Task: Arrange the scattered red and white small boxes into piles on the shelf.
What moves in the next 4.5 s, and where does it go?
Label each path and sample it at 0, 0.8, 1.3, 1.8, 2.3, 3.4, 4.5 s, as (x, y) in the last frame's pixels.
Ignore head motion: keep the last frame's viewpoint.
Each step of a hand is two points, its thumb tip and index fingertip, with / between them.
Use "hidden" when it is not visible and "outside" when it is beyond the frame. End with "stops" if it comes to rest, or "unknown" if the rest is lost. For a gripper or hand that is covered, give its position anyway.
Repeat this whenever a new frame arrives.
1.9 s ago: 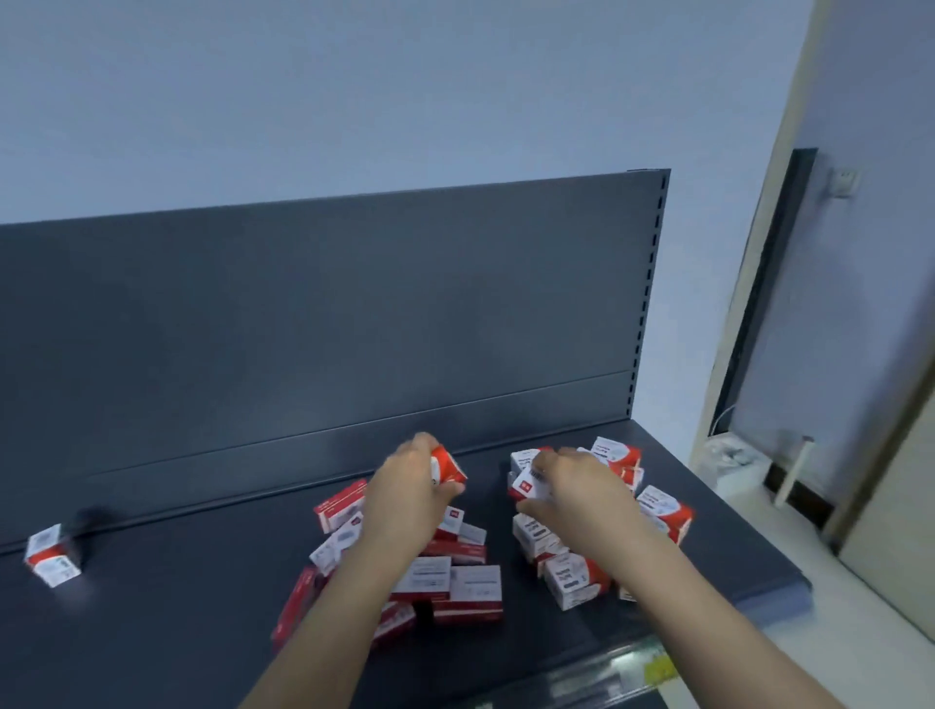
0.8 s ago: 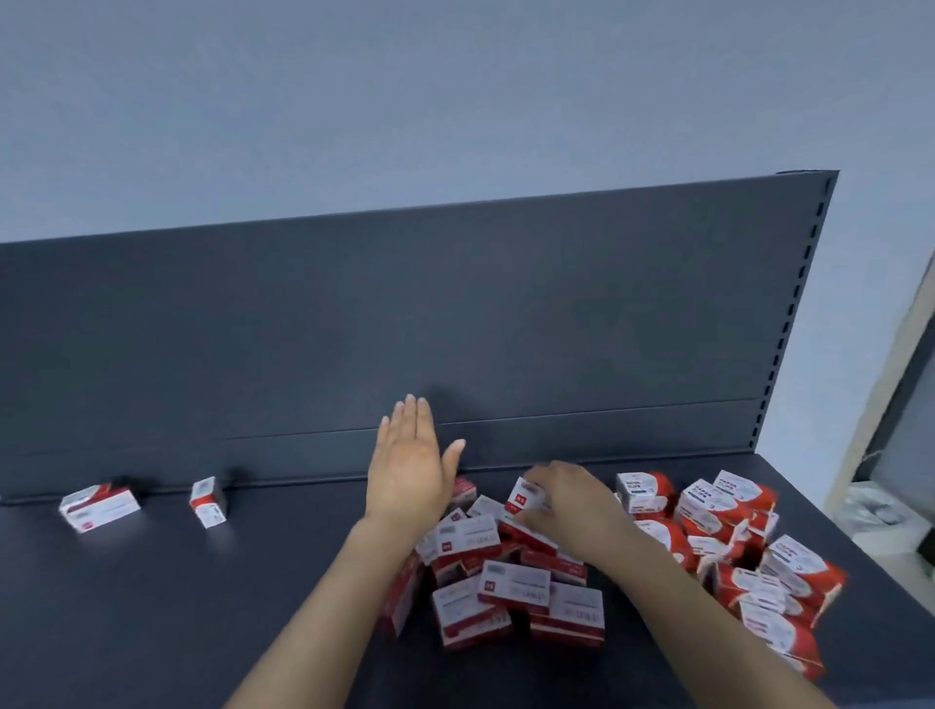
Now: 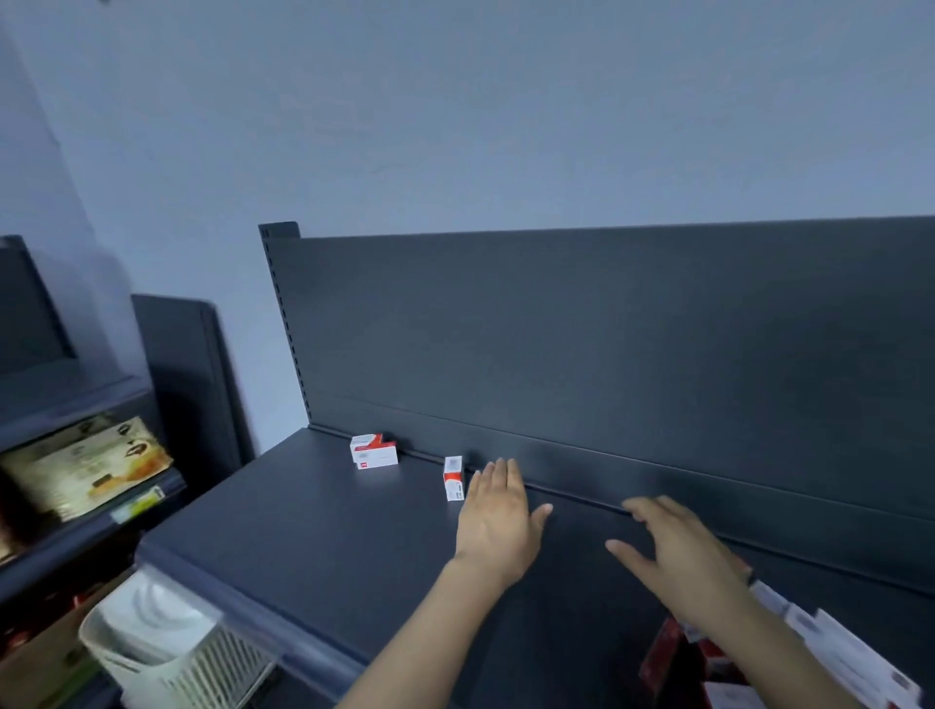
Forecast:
flat red and white staple box: (375, 456) (378, 451) (387, 455) (446, 444) (737, 507) (876, 549) (821, 548)
red and white paper clip box: (367, 440) (367, 435) (378, 441) (434, 429) (710, 484) (849, 522) (797, 511)
red and white paper clip box: (454, 478) (447, 469) (453, 473) (496, 470) (896, 568) hidden outside
left hand: (545, 494)/(507, 447) (372, 447)/(366, 426) (384, 458)/(378, 441) (449, 449)/(432, 432) (744, 516)/(712, 482) (887, 561)/(851, 504) (819, 561)/(811, 495)
right hand: (604, 531)/(617, 492) (421, 469)/(448, 438) (444, 474)/(455, 456) (490, 475)/(500, 454) (883, 571)/(898, 530) outside (810, 520)/(813, 516)

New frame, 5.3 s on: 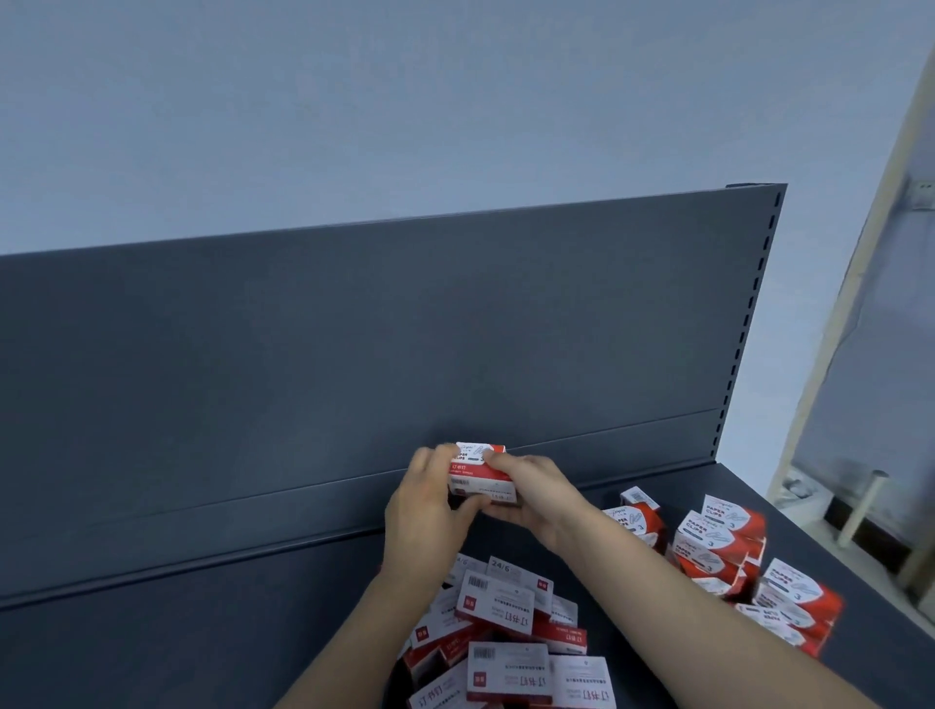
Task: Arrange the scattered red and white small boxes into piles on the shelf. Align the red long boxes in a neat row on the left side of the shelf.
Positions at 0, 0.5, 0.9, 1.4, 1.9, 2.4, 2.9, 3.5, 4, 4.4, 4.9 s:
flat red and white staple box: (481, 481) (450, 466) (358, 531) (350, 597) (343, 605) stops
red and white paper clip box: (478, 453) (561, 431) (626, 483) (630, 485) stops
flat red and white staple box: (441, 690) (441, 690) (441, 690) (441, 690) (441, 690) (467, 688) outside outside outside outside outside
flat red and white staple box: (508, 670) (508, 670) (508, 670) (508, 670) (508, 670) (509, 668) outside outside outside outside outside
flat red and white staple box: (580, 683) (580, 683) (580, 683) (580, 683) (580, 683) (580, 683) (580, 683) (580, 683) (580, 683) (565, 679) (559, 686)
left hand: (485, 489)/(468, 450) (454, 474)/(445, 462) (350, 540)/(337, 553) (359, 591)/(328, 617) (466, 684)/(446, 636) outside outside/(465, 683) outside outside (492, 702)/(474, 661) outside/(465, 675)
right hand: (478, 454)/(479, 466) (562, 430)/(583, 428) (634, 496)/(641, 472) (648, 488)/(647, 453) (531, 650)/(533, 607) (510, 708)/(530, 649) outside/(561, 700) outside outside (563, 696)/(552, 640) outside/(539, 623)

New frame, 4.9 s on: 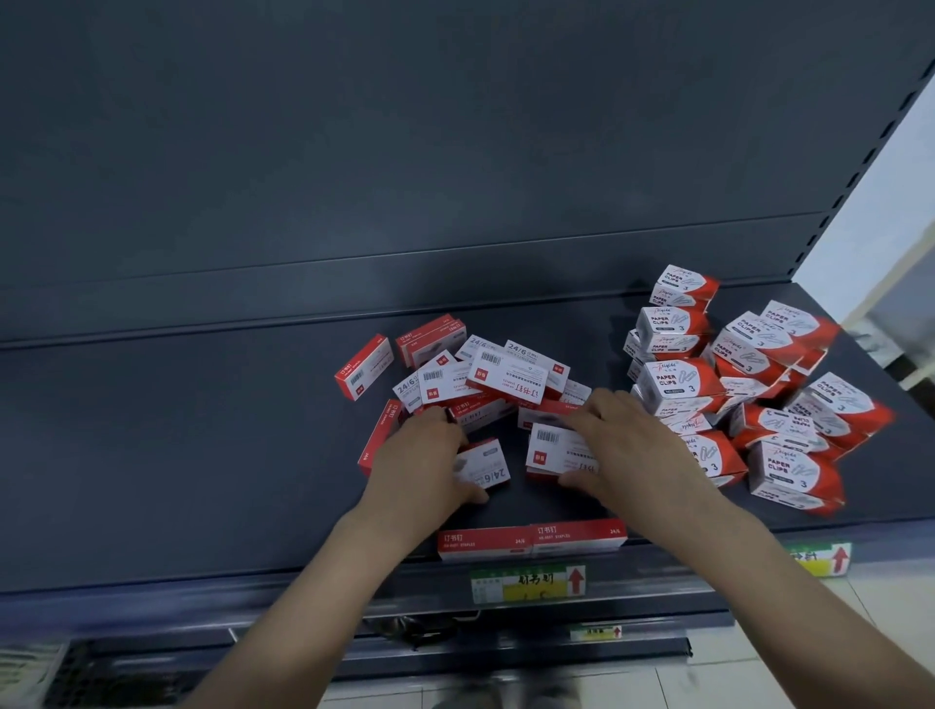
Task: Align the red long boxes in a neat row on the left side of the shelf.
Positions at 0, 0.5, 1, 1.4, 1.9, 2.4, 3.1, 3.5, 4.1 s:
flat red and white staple box: (482, 465) (480, 487) (483, 515) stops
flat red and white staple box: (558, 450) (560, 492) (566, 510) stops
flat red and white staple box: (381, 433) (381, 433) (381, 433) (381, 433) (383, 434) (389, 456) (478, 498) stops
flat red and white staple box: (556, 465) (556, 465) (556, 465) (556, 465) (554, 459) (562, 471) (563, 491) (571, 491) (571, 491)
left hand: (491, 482)/(472, 432) (482, 479)/(496, 469) (508, 556)/(505, 513) (495, 503)/(482, 460) (397, 454)/(376, 453) (384, 466)/(390, 457) (469, 477)/(481, 473) (477, 396)/(467, 368) (479, 386)/(462, 374)
right hand: (546, 464)/(548, 399) (555, 490)/(544, 473) (552, 540)/(540, 505) (555, 518)/(549, 485) (554, 467)/(546, 416) (558, 477)/(579, 458) (563, 480)/(552, 474) (488, 393)/(494, 348) (499, 411)/(508, 367)

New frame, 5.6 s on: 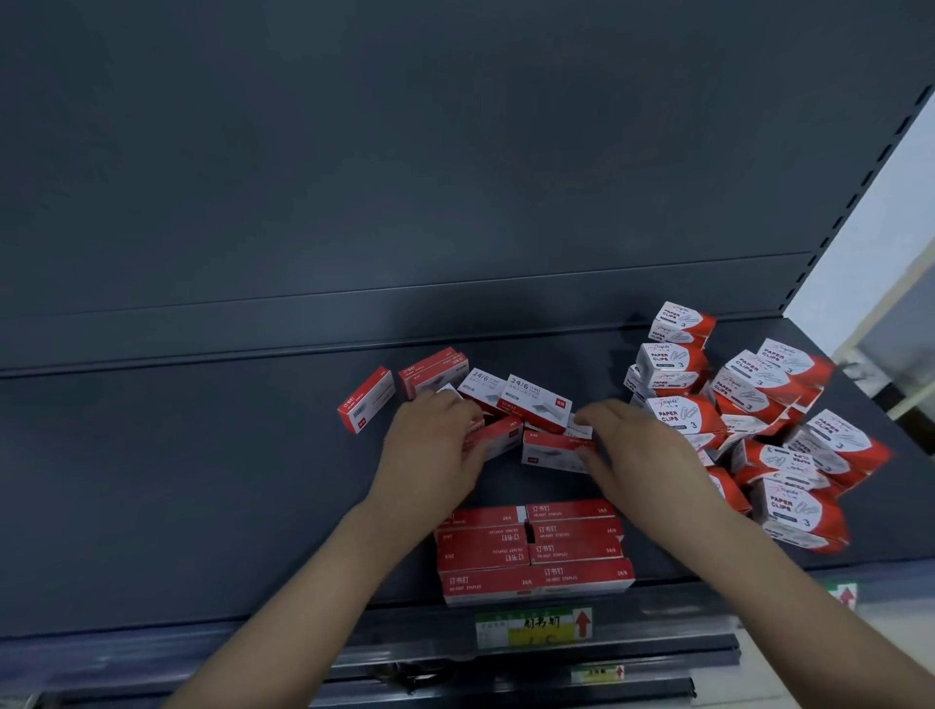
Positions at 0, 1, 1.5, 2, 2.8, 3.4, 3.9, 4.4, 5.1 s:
flat red and white staple box: (495, 437) (489, 478) (489, 489) (487, 497) stops
flat red and white staple box: (555, 452) (553, 459) (544, 475) (557, 494) (564, 492) stops
flat red and white staple box: (435, 458) (435, 458) (435, 458) (435, 458) (458, 433) (451, 452) (460, 459) stops
flat red and white staple box: (535, 402) (535, 402) (535, 402) (535, 402) (537, 398) (539, 429) (549, 463) (552, 441) (537, 448)
left hand: (499, 430)/(488, 408) (482, 460)/(486, 442) (487, 481)/(490, 464) (463, 447)/(488, 454) (464, 436)/(438, 413) (466, 440)/(484, 400) (456, 446)/(463, 423) (455, 454)/(460, 439) (467, 463)/(474, 437)
right hand: (571, 439)/(568, 407) (536, 456)/(521, 453) (535, 463)/(539, 454) (565, 458)/(552, 456) (526, 409)/(540, 351) (513, 431)/(518, 400) (553, 459)/(531, 430) (544, 436)/(544, 405) (531, 434)/(506, 403)

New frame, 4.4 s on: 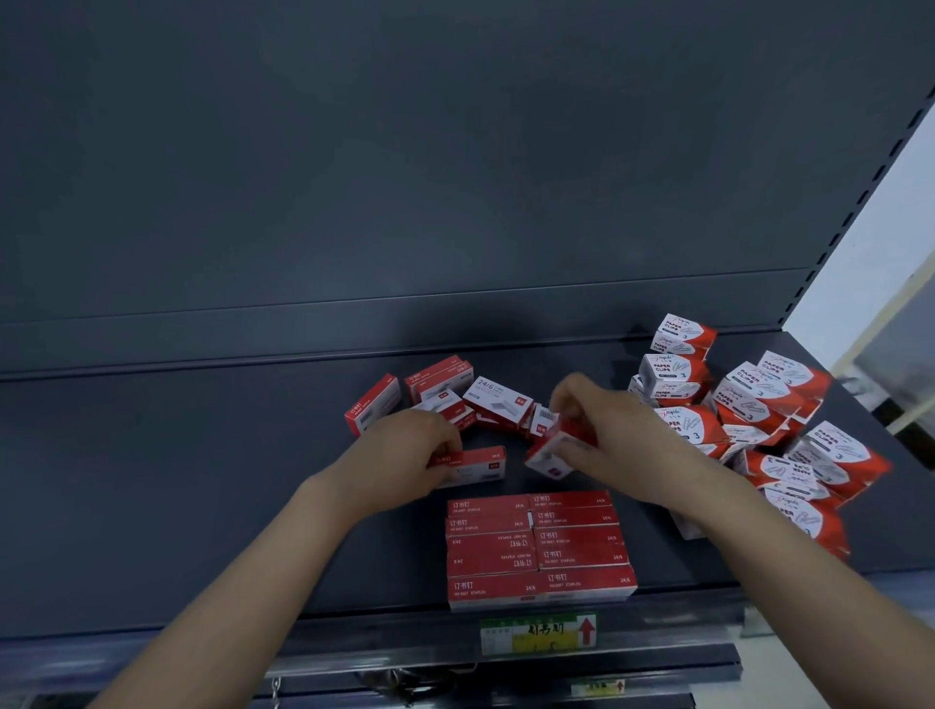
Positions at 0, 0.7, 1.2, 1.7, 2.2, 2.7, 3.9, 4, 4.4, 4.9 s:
flat red and white staple box: (472, 466) (470, 465) (471, 463) (487, 469) (487, 469) (483, 462) (482, 490) stops
flat red and white staple box: (557, 449) (542, 456) (541, 453) (538, 406) (529, 431) (547, 481) (562, 485) stops
flat red and white staple box: (441, 403) (441, 403) (441, 403) (441, 403) (441, 403) (441, 403) (436, 402) (433, 407) (460, 428) (484, 466)
flat red and white staple box: (542, 421) (542, 421) (542, 421) (542, 421) (542, 421) (542, 421) (546, 422) (546, 422) (549, 444) (554, 458)
left hand: (461, 461)/(466, 446) (473, 470)/(479, 444) (483, 471)/(482, 453) (539, 377)/(537, 407) (518, 393)/(543, 390) (498, 462)/(502, 434) (427, 409)/(417, 410) (429, 406)/(422, 417) (454, 416)/(463, 431) (478, 452)/(490, 469)
right hand: (549, 443)/(550, 413) (536, 441)/(512, 411) (554, 453)/(546, 433) (536, 413)/(542, 396) (540, 466)/(524, 411) (541, 482)/(537, 474) (548, 448)/(556, 409) (544, 453)/(552, 408) (551, 448)/(538, 434) (548, 468)/(529, 459)

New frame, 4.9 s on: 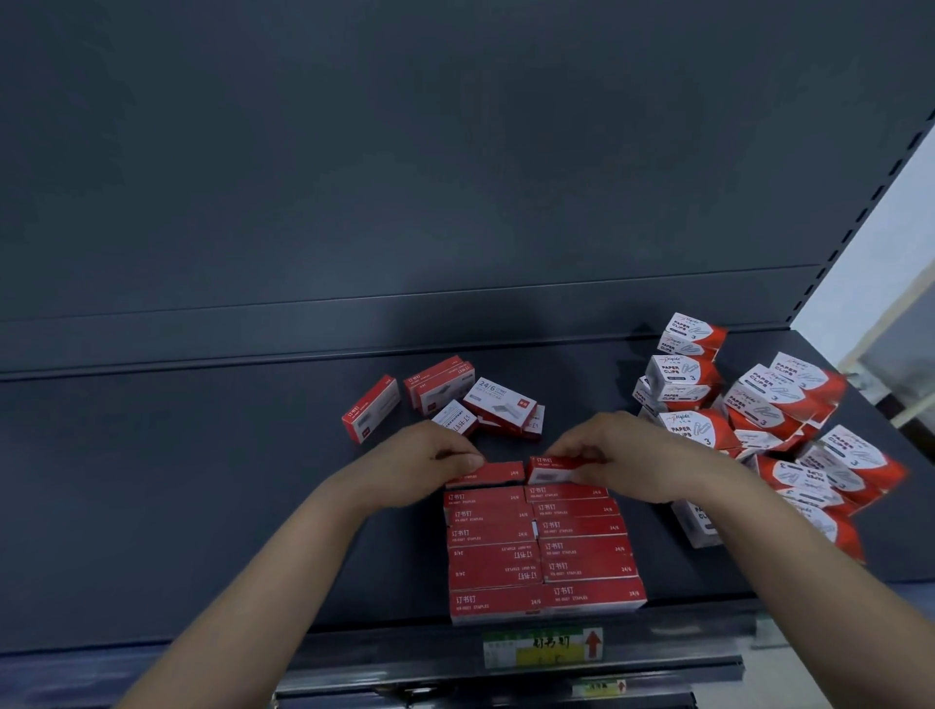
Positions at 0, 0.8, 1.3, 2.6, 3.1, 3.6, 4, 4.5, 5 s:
flat red and white staple box: (454, 418) (450, 420) (459, 425) (483, 465) (485, 465) (486, 466) (484, 465) (483, 466) (474, 469)
flat red and white staple box: (500, 402) (488, 395) (531, 414) (546, 446) (549, 462) (547, 461) (543, 453) (541, 461) (554, 462)
left hand: (480, 458)/(492, 474) (464, 434)/(451, 400) (450, 407)/(457, 397) (468, 453)/(481, 460) (469, 459)/(485, 462) (471, 460)/(490, 463) (471, 459)/(489, 463) (478, 443)/(486, 445) (453, 378)/(436, 359)
right hand: (552, 475)/(532, 465) (481, 416)/(506, 382) (526, 415)/(540, 401) (532, 449)/(513, 425) (573, 441)/(540, 456) (545, 463)/(537, 458) (548, 446)/(543, 445) (540, 445)/(543, 453) (504, 427)/(512, 393)

